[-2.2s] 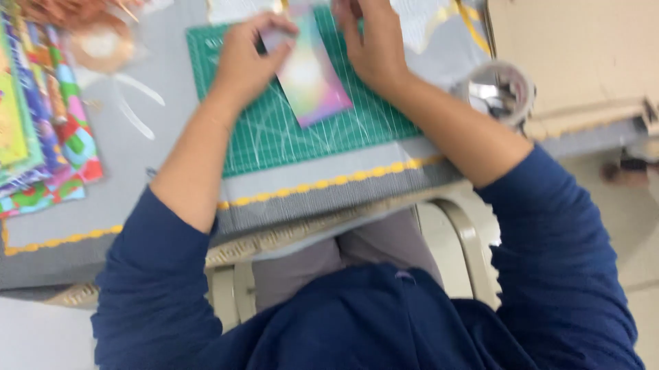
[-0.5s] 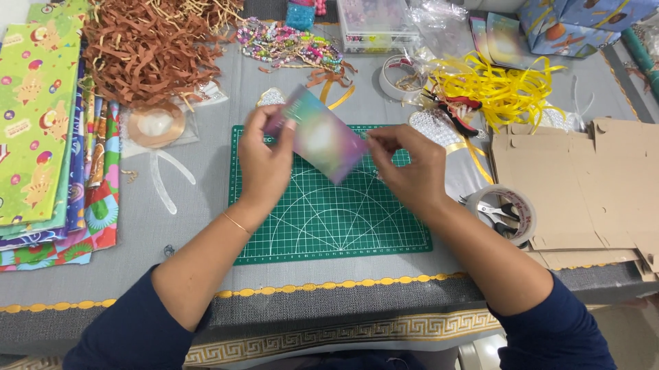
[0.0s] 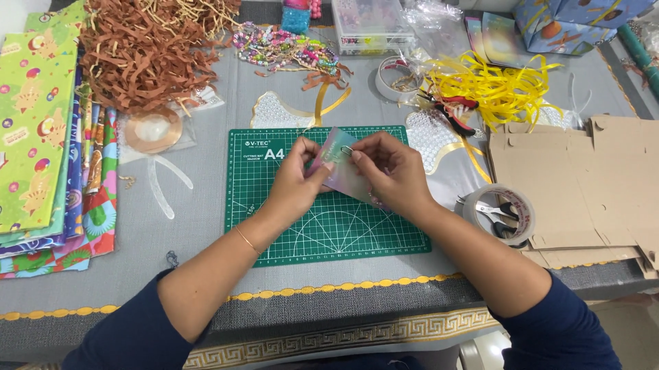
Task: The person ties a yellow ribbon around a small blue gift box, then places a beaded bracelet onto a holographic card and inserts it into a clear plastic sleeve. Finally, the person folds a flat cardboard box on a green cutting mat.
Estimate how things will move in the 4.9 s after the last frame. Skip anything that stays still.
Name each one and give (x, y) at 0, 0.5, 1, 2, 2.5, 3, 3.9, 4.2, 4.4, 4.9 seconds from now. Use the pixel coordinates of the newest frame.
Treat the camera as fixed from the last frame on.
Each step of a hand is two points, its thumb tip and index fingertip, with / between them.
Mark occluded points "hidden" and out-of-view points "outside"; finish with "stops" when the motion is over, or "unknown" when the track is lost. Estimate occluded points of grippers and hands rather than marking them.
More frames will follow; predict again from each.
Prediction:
holographic card: (348, 164) (354, 160) (359, 161) (356, 174) (362, 176) (367, 155) stops
pink beaded bracelet: (375, 195) (374, 171) (375, 173) (373, 173) (361, 178) (369, 166) (364, 161) stops
left hand: (331, 164)/(323, 153) (331, 165)/(328, 141) (329, 165)/(329, 138) (336, 161)/(337, 166) (337, 164)/(339, 168) (340, 180)/(322, 133) (346, 178)/(316, 128) (344, 174)/(315, 126) stops
right hand: (354, 158)/(351, 152) (349, 160)/(347, 155) (349, 160)/(348, 156) (350, 168)/(349, 159) (347, 170)/(348, 162) (356, 162)/(358, 155) stops

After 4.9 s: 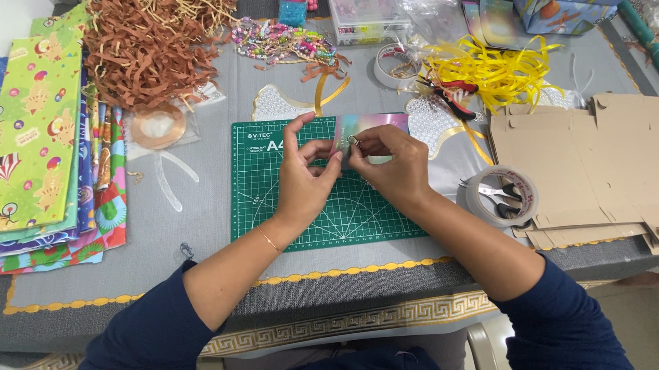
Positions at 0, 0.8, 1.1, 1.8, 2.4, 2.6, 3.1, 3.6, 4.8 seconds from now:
holographic card: (369, 139) (326, 164) (336, 175) (340, 180) (317, 138) (318, 120) (345, 140) (345, 146) (365, 126)
pink beaded bracelet: (358, 146) (374, 140) (374, 149) (375, 147) (371, 160) (370, 165) (368, 177) stops
left hand: (340, 158)/(311, 114) (323, 129)/(326, 128) (338, 150)/(337, 141) (338, 158)/(340, 149) (298, 120)/(300, 119) (290, 116)/(284, 111) (327, 147)/(315, 118) (335, 148)/(334, 150) (345, 157)/(324, 128)
right hand: (351, 147)/(357, 139) (352, 139)/(352, 126) (343, 150)/(345, 151) (347, 152)/(351, 151) (381, 111)/(360, 116) (372, 121)/(360, 102) (344, 143)/(343, 135) (344, 144)/(342, 137) (356, 138)/(356, 131)

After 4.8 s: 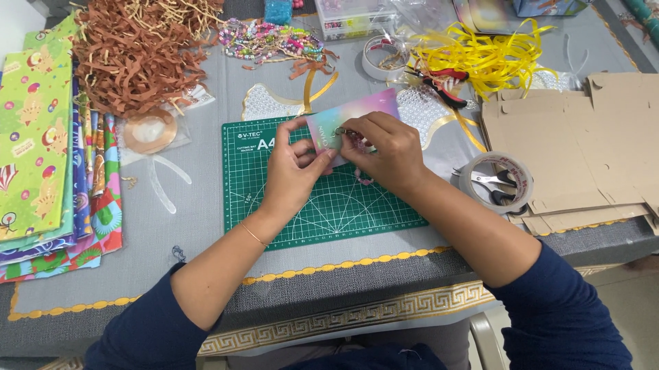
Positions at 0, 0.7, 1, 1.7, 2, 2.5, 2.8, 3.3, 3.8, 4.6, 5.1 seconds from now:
holographic card: (353, 121) (352, 118) (356, 117) (351, 122) (357, 123) (331, 135) (321, 153) (314, 168) (315, 168) (328, 172) (328, 172)
pink beaded bracelet: (361, 171) (360, 169) (359, 171) (355, 173) (354, 173) (350, 174) (318, 174) (311, 185) (314, 180) (320, 183) (319, 177)
left hand: (335, 154)/(313, 126) (339, 150)/(342, 146) (337, 146)/(344, 149) (334, 145)/(336, 143) (334, 148)/(334, 144) (315, 130)/(319, 134) (295, 131)/(295, 128) (299, 138)/(298, 127) (301, 140)/(300, 126) (318, 167)/(299, 163) (304, 161)/(299, 162)
right hand: (345, 134)/(345, 127) (346, 131)/(345, 126) (347, 129)/(346, 126) (344, 135)/(345, 134) (345, 135)/(343, 133) (337, 147)/(335, 131) (343, 146)/(337, 134) (320, 194)/(326, 186) (321, 185)/(312, 177) (332, 162)/(327, 155) (328, 164)/(330, 158)

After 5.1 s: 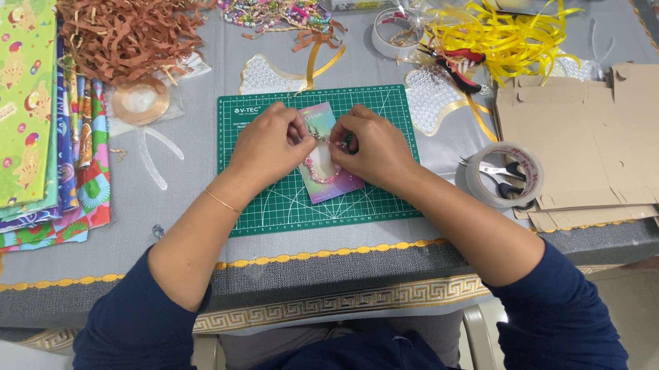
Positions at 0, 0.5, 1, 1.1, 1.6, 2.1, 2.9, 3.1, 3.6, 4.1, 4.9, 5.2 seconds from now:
pink beaded bracelet: (323, 161) (323, 145) (321, 144) (321, 144) (329, 153) stops
clear plastic sleeve: hidden hidden hidden hidden hidden hidden hidden (464, 11) (389, 75) (306, 168) (294, 174) (280, 175)
left hand: (309, 144)/(303, 144) (302, 128)/(297, 128) (302, 128)/(303, 125) (302, 126)/(300, 125) (307, 128)/(296, 131) (317, 129)/(292, 108) (286, 91)/(282, 88) (284, 95)/(282, 92) (261, 78)/(316, 86) (317, 133)/(319, 124) (319, 143)/(310, 147) (306, 147)/(296, 148)
right hand: (334, 148)/(336, 142) (334, 124)/(333, 120) (331, 122)/(321, 114) (332, 122)/(318, 110) (353, 113)/(344, 100) (501, 19)/(501, 24) outside/(446, 3) outside (392, 56)/(384, 53) (364, 122)/(362, 95) (359, 105)/(346, 113) (329, 125)/(312, 110)

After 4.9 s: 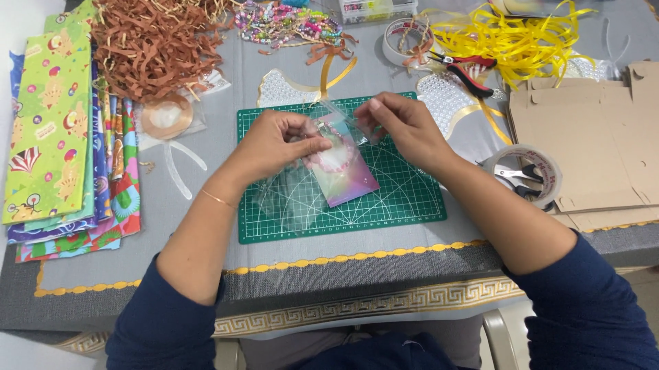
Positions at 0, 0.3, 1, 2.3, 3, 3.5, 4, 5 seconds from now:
holographic card: (341, 164) (341, 164) (332, 164) (349, 118) (349, 121) (349, 125) (348, 123) (358, 113)
pink beaded bracelet: (334, 156) (334, 156) (339, 158) (354, 117) (356, 119) (355, 122) (353, 120) (362, 110)
clear plastic sleeve: (307, 175) (293, 176) (267, 183) (277, 175) (275, 178) (280, 184) (278, 183) (294, 179)
left hand: (330, 144)/(322, 148) (318, 149)/(309, 149) (302, 147)/(295, 149) (295, 126)/(294, 145) (298, 129)/(291, 131) (306, 134)/(311, 124) (308, 122)/(302, 121) (317, 117)/(309, 120)
right hand: (368, 107)/(356, 114) (340, 127)/(323, 114) (368, 132)/(363, 133) (388, 94)/(391, 93) (388, 96)/(390, 95) (387, 97)/(385, 95) (385, 96)/(384, 96) (395, 88)/(392, 87)

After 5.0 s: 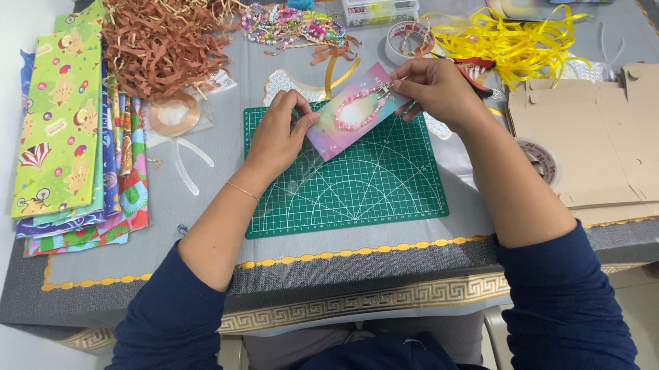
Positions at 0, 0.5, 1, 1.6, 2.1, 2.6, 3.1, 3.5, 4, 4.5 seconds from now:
holographic card: (356, 111) (360, 108) (366, 91) (359, 103) (352, 120) (346, 128) (343, 134) (341, 142) (335, 156) (312, 191)
pink beaded bracelet: (359, 108) (363, 106) (371, 89) (363, 101) (356, 117) (351, 125) (347, 130) (345, 140) (339, 153) (317, 183)
clear plastic sleeve: (293, 175) (296, 172) (301, 166) (299, 171) (295, 177) (291, 184) (292, 188) (295, 193) (303, 200) (309, 197)
left hand: (317, 115)/(308, 118) (317, 111)/(309, 115) (313, 105)/(307, 112) (313, 105)/(302, 112) (319, 113)/(312, 119) (323, 117)/(318, 122) (320, 120)/(319, 122) (328, 143)/(324, 140) (335, 145)/(329, 141) (334, 131)/(329, 129)
right hand: (392, 86)/(389, 86) (396, 84)/(394, 83) (407, 73)/(406, 72) (399, 79)/(396, 77) (388, 90)/(386, 91) (380, 97)/(378, 98) (378, 103)/(372, 102) (372, 110)/(367, 108) (364, 118)/(358, 117) (342, 150)/(335, 149)

